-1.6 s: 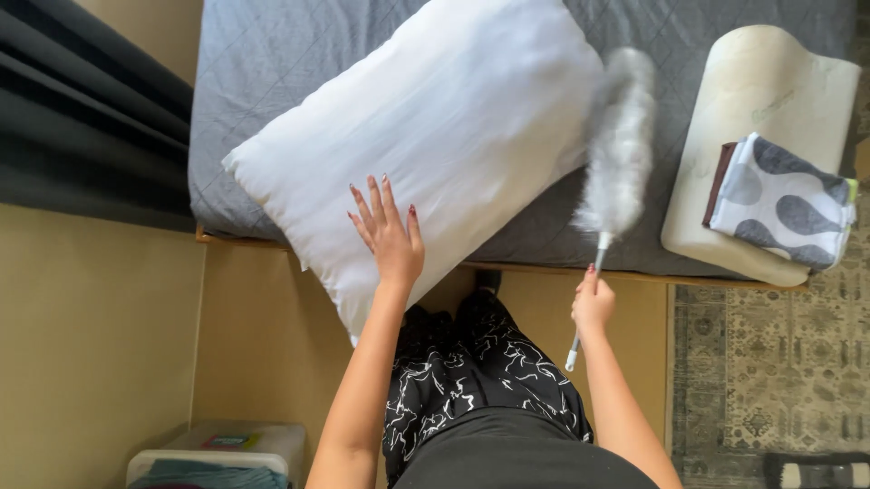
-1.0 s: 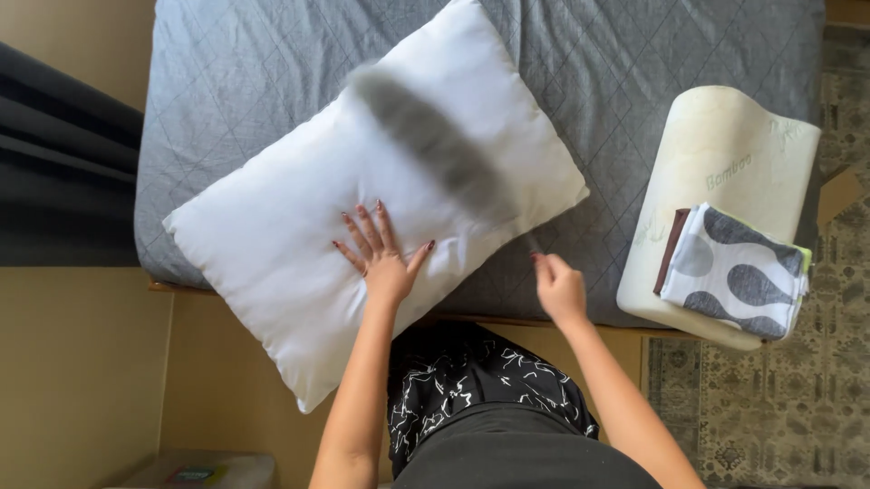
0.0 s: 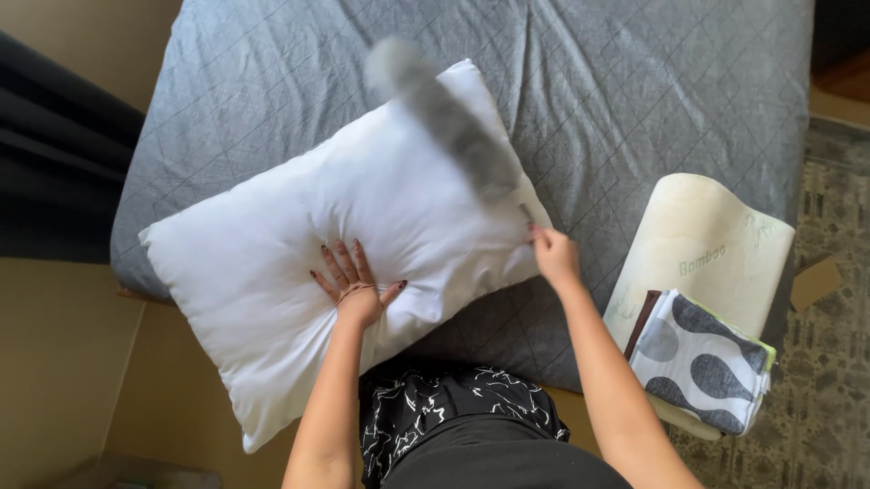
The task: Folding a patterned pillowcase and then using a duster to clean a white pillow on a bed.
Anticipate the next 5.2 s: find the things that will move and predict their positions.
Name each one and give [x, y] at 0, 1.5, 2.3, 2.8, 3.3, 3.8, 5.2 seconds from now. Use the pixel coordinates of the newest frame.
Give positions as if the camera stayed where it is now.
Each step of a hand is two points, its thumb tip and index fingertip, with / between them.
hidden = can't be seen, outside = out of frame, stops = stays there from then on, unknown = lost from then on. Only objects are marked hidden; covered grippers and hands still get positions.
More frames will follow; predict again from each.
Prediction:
white rectangular pillow: [347, 251] [380, 228] [391, 225] [378, 245] [356, 243] [367, 238] [345, 223]
fluffy white duster: [455, 132] [206, 369] [159, 423] [465, 226] [231, 434] [584, 260] [511, 156]
left hand: [405, 286]/[351, 241] [262, 369]/[268, 366] [280, 384]/[296, 390] [259, 397]/[284, 393] [254, 403]/[284, 392] [258, 408]/[281, 382] [353, 324]/[375, 315]
right hand: [533, 229]/[529, 234] [351, 406]/[356, 425] [286, 446]/[290, 444] [456, 370]/[446, 377] [365, 462]/[383, 462] [556, 354]/[545, 370] [519, 296]/[513, 308]

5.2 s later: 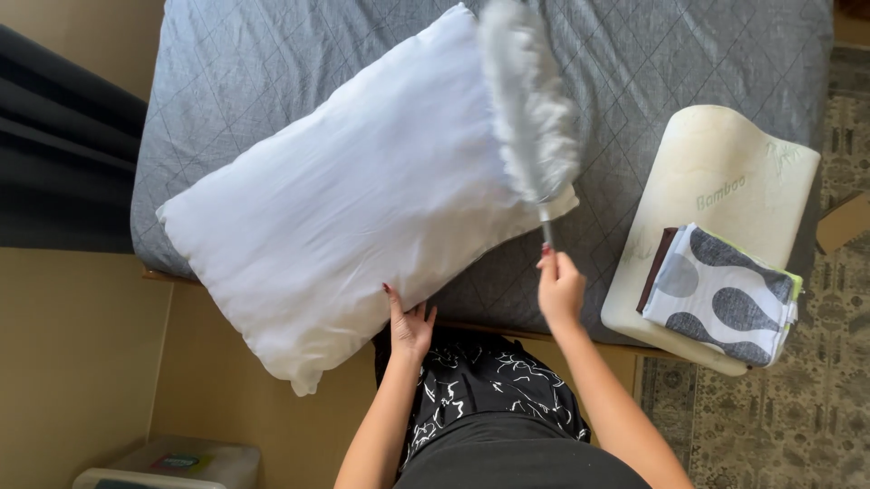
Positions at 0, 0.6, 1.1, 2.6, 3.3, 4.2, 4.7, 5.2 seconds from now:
white rectangular pillow: [367, 197] [359, 202] [359, 197] [379, 195] [402, 202] [359, 253] [380, 234] [373, 218]
fluffy white duster: [530, 115] [563, 129] [381, 155] [542, 151] [242, 310] [281, 363] [577, 256] [366, 264]
left hand: [383, 294]/[400, 289] [377, 292]/[395, 289] [351, 260]/[350, 256] [368, 322]/[370, 306] [286, 379]/[313, 363] [247, 419]/[287, 402] [282, 411]/[300, 403] [235, 349]/[234, 347]
right hand: [545, 254]/[540, 268] [566, 224]/[554, 246] [479, 289]/[476, 302] [560, 288]/[551, 305] [405, 403]/[410, 408] [406, 434]/[405, 433] [517, 382]/[502, 395] [468, 346]/[463, 345]

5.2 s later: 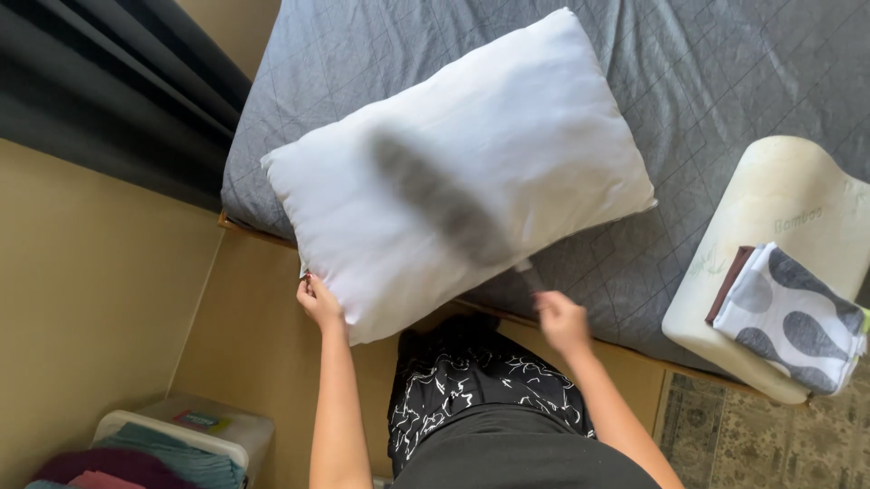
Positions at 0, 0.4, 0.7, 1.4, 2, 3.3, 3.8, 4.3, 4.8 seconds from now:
white rectangular pillow: [455, 177] [455, 173] [457, 175] [459, 191] [449, 173] [477, 146] [475, 154] [484, 152] [484, 152]
fluffy white duster: [453, 211] [733, 147] [671, 81] outside outside [379, 279] [688, 200] [561, 167] [384, 205]
left hand: [312, 279]/[308, 280] [317, 262]/[332, 276] [320, 265]/[332, 282] [297, 221]/[302, 237] [271, 169]/[280, 178] [374, 251]/[362, 263] [384, 255]/[361, 271] [462, 251]/[406, 211] [459, 258]/[418, 220]
right hand: [543, 301]/[536, 301] [675, 236]/[657, 252] [650, 187]/[642, 207] [600, 101]/[617, 114] [623, 82]/[631, 91] [490, 307]/[508, 311] [632, 283]/[621, 299] [602, 263]/[597, 285] [492, 257]/[505, 271]

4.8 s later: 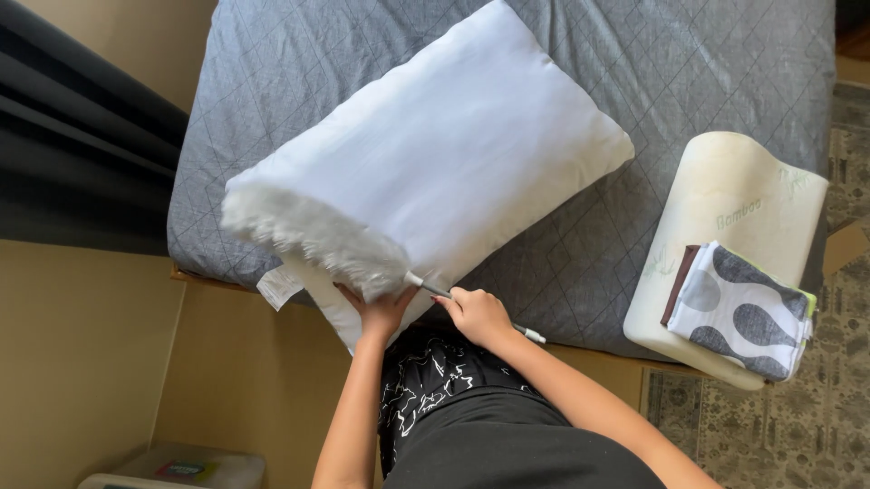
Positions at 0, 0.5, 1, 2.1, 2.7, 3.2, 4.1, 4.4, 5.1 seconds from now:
fluffy white duster: [330, 244] [548, 78] [343, 169] [314, 199] [325, 247] [336, 283] [299, 369] [367, 192] [452, 105]
left hand: [418, 287]/[368, 257] [425, 290]/[361, 255] [422, 298]/[365, 266] [351, 262]/[382, 261] [407, 318]/[433, 315] [425, 354]/[447, 353] [398, 385]/[419, 380] [447, 305]/[421, 283] [437, 239]/[390, 198]
right hand: [449, 286]/[466, 297] [550, 189]/[555, 219] [457, 250]/[461, 259] [382, 310]/[373, 296] [463, 350]/[462, 347] [476, 386]/[479, 382] [449, 420]/[457, 415] [497, 314]/[489, 314] [577, 185]/[566, 161]

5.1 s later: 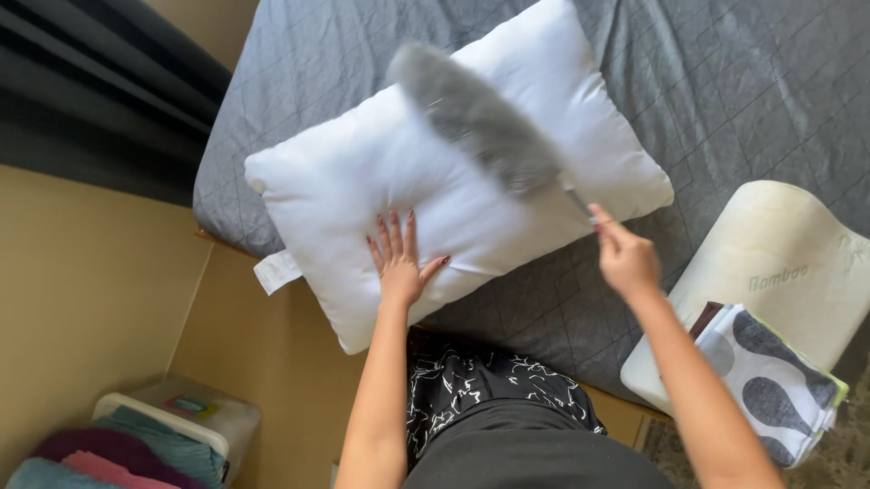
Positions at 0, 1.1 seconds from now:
fluffy white duster: [487, 132] [618, 92]
left hand: [450, 262]/[410, 215] [457, 195]/[433, 164]
right hand: [601, 235]/[594, 208] [649, 197]/[650, 184]

